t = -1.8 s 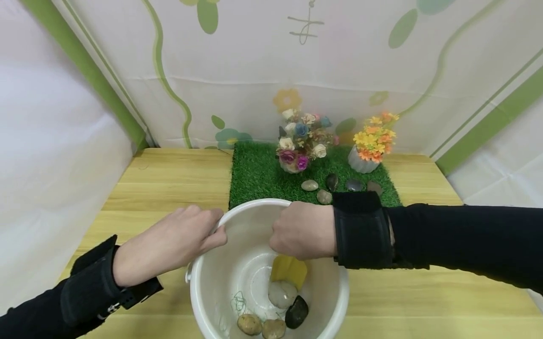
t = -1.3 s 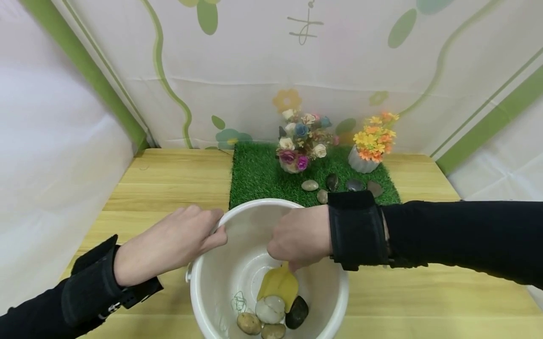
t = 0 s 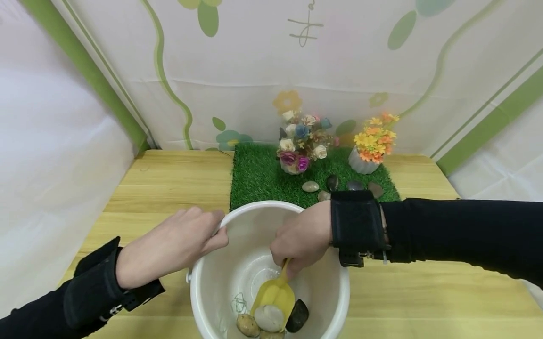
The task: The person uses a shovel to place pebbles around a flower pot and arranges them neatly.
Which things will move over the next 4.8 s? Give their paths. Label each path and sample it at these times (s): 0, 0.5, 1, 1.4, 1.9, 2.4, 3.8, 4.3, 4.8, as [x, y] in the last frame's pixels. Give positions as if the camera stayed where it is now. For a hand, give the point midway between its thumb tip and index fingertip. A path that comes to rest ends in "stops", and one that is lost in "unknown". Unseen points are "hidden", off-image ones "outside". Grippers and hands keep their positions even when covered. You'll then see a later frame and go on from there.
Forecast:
yellow plastic shovel: [278, 288] [278, 293] [276, 293] [274, 292] [272, 289] [273, 285] [279, 278] [284, 267] [305, 238]
white veined pebble: [270, 318] [266, 327] [265, 328] [261, 327] [257, 327] [255, 326] [251, 321] [252, 311] [267, 273]
right hand: [295, 275] [296, 276] [294, 277] [291, 276] [290, 272] [290, 269] [298, 261] [305, 248] [332, 223]

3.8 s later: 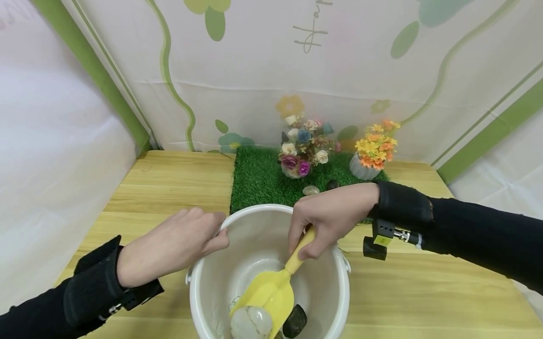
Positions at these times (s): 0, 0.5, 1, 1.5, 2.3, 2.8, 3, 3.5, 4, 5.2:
yellow plastic shovel: [279, 281] [285, 270] [306, 241] [334, 218] [375, 185] [381, 195] [380, 198] [378, 203] stops
white veined pebble: [251, 323] [252, 313] [268, 275] [292, 239] [339, 187] [351, 191] [351, 194] [350, 199] [349, 202] [344, 202]
right hand: [299, 264] [306, 252] [333, 227] [364, 206] [407, 185] [413, 198] [409, 202] [404, 206] [401, 209] [400, 203]

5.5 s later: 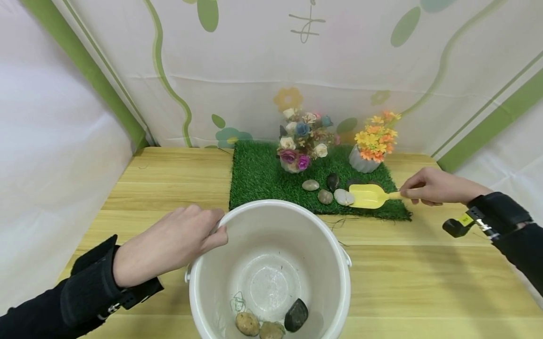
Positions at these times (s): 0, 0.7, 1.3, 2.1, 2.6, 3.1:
yellow plastic shovel: [382, 196] [392, 183] [384, 168] [372, 175] [370, 190] [373, 202]
right hand: [405, 196] [422, 182] [421, 167] [400, 186] [388, 201] [389, 215]

